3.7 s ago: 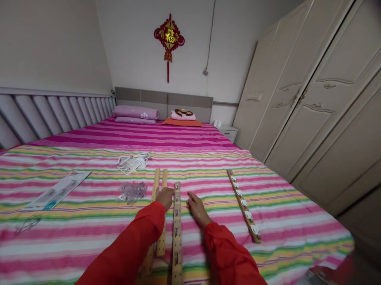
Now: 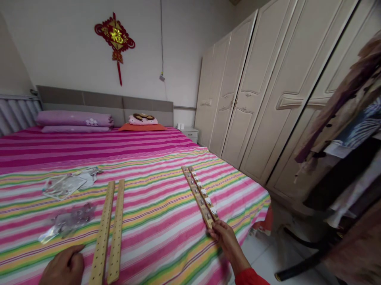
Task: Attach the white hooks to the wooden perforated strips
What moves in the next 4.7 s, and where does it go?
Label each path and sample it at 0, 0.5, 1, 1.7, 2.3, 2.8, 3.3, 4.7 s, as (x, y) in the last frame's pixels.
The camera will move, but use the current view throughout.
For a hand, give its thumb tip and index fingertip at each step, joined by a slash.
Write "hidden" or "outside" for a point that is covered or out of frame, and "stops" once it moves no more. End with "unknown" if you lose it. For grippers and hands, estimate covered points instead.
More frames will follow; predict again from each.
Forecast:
perforated wooden strip: (118, 224) (118, 224) (117, 228) (127, 229) (126, 228) stops
clear adhesive hook: hidden hidden hidden hidden (46, 239) (25, 241) (83, 242) outside
left hand: (76, 252)/(83, 247) (76, 256)/(83, 249) (73, 258)/(83, 251) (71, 257)/(79, 249) (39, 244)/(39, 248) (13, 252)/(14, 257) (68, 256)/(68, 254) outside
right hand: (210, 221)/(215, 225) (191, 243)/(191, 252) (117, 264)/(118, 281) (133, 265)/(133, 282) (137, 262)/(137, 277) (137, 263)/(138, 277) (143, 257)/(145, 272) outside

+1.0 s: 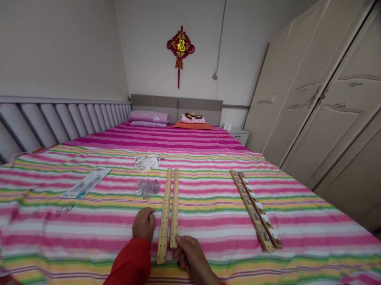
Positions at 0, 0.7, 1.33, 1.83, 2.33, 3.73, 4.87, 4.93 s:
perforated wooden strip: (175, 205) (183, 209) stops
clear adhesive hook: hidden hidden (137, 193) (130, 191) (161, 206) (196, 265) (187, 238) (187, 237)
left hand: (149, 213)/(154, 211) (149, 212)/(153, 209) (134, 195)/(133, 198) (126, 195)/(126, 198) (154, 211)/(153, 210) (180, 256)/(190, 259) (180, 235)/(184, 226) (179, 235)/(183, 227)
right hand: (178, 233)/(176, 246) (189, 241)/(187, 254) (192, 240)/(189, 252) (193, 242)/(191, 253) (198, 239)/(197, 252) (195, 261)/(189, 256) (191, 234)/(191, 237) (190, 234)/(190, 237)

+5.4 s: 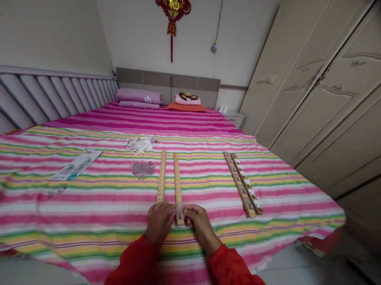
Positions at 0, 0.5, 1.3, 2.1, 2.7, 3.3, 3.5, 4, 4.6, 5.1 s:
clear adhesive hook: hidden hidden hidden hidden (140, 176) (139, 180) (149, 184) (171, 207) (180, 209) (180, 198)
left hand: (173, 211)/(177, 206) (174, 211)/(179, 207) (174, 213)/(180, 207) (172, 209)/(174, 201) (139, 178)/(138, 180) (137, 182)/(136, 187) (143, 192)/(144, 192) (166, 215)/(170, 213) (178, 220)/(180, 222) (178, 195)/(178, 192)
right hand: (183, 209)/(183, 209) (182, 209)/(183, 209) (182, 214)/(180, 223) (184, 213)/(180, 225) (188, 214)/(183, 223) (189, 214)/(185, 222) (190, 214)/(187, 223) (185, 214)/(183, 221) (182, 213)/(183, 222) (182, 197)/(185, 202)

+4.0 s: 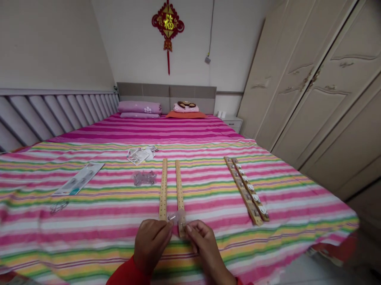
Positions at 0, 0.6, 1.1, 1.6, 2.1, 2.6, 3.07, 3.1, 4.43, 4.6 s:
clear adhesive hook: (174, 218) (183, 220) (183, 208) (181, 205) (182, 207) stops
left hand: (169, 227)/(173, 225) (181, 231)/(183, 234) (181, 205)/(180, 201) (179, 206)/(180, 202) (178, 207)/(182, 203) (177, 208)/(182, 206) (178, 207)/(181, 199) (178, 207)/(182, 200) (179, 208)/(181, 206) (179, 209)/(181, 207)
right hand: (188, 225)/(187, 232) (185, 224)/(187, 233) (185, 207)/(188, 212) (184, 205)/(186, 207) (184, 207)/(186, 204) (184, 207)/(186, 205) (183, 206)/(186, 205) (183, 206)/(185, 204) (184, 208)/(177, 200) (184, 209)/(177, 201)

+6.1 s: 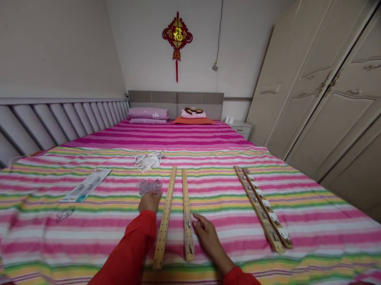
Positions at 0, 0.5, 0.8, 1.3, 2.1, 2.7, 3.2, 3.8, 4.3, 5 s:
clear adhesive hook: (156, 190) (159, 195) (163, 203) (178, 222) (194, 226) (192, 224) (189, 206) (187, 205) stops
left hand: (161, 192)/(158, 196) (159, 197)/(157, 204) (166, 203)/(165, 208) (180, 217)/(176, 222) (192, 236)/(194, 234) (191, 224)/(190, 224) (179, 210)/(182, 208) (180, 211)/(187, 205) (180, 214)/(188, 206) (180, 215)/(190, 209)
right hand: (192, 220)/(191, 214) (192, 221)/(191, 214) (192, 221)/(191, 214) (199, 219)/(195, 217) (196, 227)/(198, 227) (197, 218)/(196, 216) (193, 200)/(192, 201) (189, 197)/(188, 199) stops

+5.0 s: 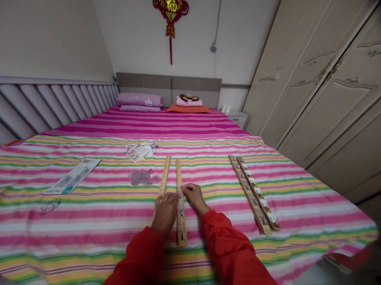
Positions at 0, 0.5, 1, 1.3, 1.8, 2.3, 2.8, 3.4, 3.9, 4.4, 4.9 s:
left hand: (174, 204)/(183, 198) (174, 205)/(183, 198) (173, 206)/(183, 199) (173, 205)/(184, 200) (171, 203)/(180, 195) (175, 193)/(181, 188) (177, 194)/(181, 188) (178, 195)/(181, 189) (178, 195)/(181, 189) (172, 193)/(176, 185) (176, 199)/(171, 186)

